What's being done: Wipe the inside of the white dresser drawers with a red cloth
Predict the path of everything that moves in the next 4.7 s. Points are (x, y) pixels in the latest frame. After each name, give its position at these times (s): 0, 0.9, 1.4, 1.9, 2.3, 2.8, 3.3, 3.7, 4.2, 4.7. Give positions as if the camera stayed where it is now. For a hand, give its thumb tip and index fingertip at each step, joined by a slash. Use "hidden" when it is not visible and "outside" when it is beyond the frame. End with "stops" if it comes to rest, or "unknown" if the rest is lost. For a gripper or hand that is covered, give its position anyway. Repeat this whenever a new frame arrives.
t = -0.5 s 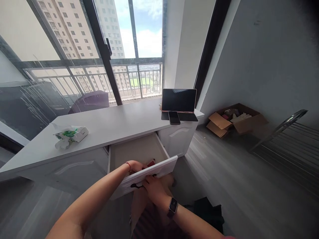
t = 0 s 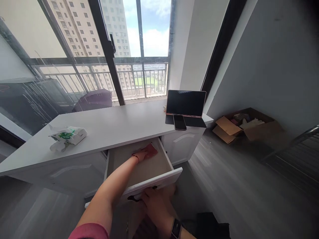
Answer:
red patterned cloth: (149, 151) outside (91, 213) (140, 189) (168, 177) (150, 195) (107, 202) (144, 192) (139, 197) (108, 209)
white drawer with black handle: (140, 176) (138, 192) (141, 192) (139, 185) (137, 188) (139, 190) (139, 189) stops
left hand: (147, 158)/(151, 153) outside (112, 214)/(107, 209) (149, 200)/(147, 187) (175, 191)/(178, 179) (142, 204)/(151, 195) (107, 217)/(117, 199) (143, 207)/(152, 191) (136, 208)/(147, 193) (111, 222)/(111, 205)
right hand: (142, 200)/(142, 199) (175, 178)/(172, 168) (176, 178)/(172, 169) (175, 177)/(171, 169) (179, 174)/(172, 169) (176, 176)/(171, 169) stops

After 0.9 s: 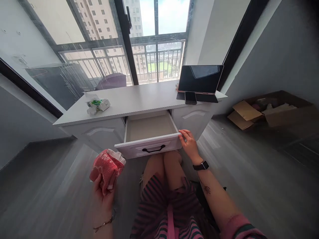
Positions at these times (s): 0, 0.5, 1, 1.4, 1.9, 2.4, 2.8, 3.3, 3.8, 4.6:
red patterned cloth: (108, 167) (118, 150) (151, 146) (174, 140) (159, 153) (127, 151) (154, 147) (150, 149) (127, 156) (156, 159)
left hand: (104, 173)/(102, 168) (131, 155)/(128, 151) (158, 153)/(156, 145) (179, 151)/(183, 142) (152, 158)/(159, 154) (127, 159)/(134, 151) (153, 156)/(161, 147) (148, 156)/(156, 147) (130, 164)/(129, 155) (163, 169)/(159, 156)

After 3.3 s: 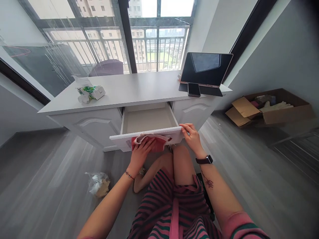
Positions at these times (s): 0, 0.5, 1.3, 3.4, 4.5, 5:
red patterned cloth: (149, 143) (124, 150) (155, 153) (133, 185) (134, 167) (143, 167)
white drawer with black handle: (149, 129) (150, 130) (150, 131) (148, 113) stops
left hand: (146, 149)/(155, 140) (127, 157)/(126, 148) (161, 163)/(158, 150) (129, 192)/(131, 186) (131, 172)/(132, 162) (140, 172)/(141, 166)
right hand: (183, 128)/(179, 125) (183, 128)/(179, 125) (183, 128)/(180, 124) (170, 181)/(169, 172) (153, 134)/(151, 129) (151, 141)/(151, 138)

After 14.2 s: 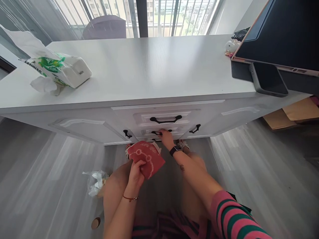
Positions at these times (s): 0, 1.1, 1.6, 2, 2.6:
red patterned cloth: (146, 157) (184, 227) (177, 218) (160, 203) (156, 222)
white drawer with black handle: (162, 131) (164, 141) (164, 141) (164, 141) hidden
white drawer with black handle: (165, 116) (165, 116) (165, 116) (163, 115) (164, 123)
left hand: (146, 162)/(142, 156) (187, 231)/(176, 208) (179, 221)/(167, 203) (160, 206)/(149, 188) (144, 231)/(145, 229)
right hand: (159, 134)/(158, 133) (199, 224)/(190, 200) (209, 212)/(202, 191) (183, 138)/(180, 129) (168, 146)/(168, 141)

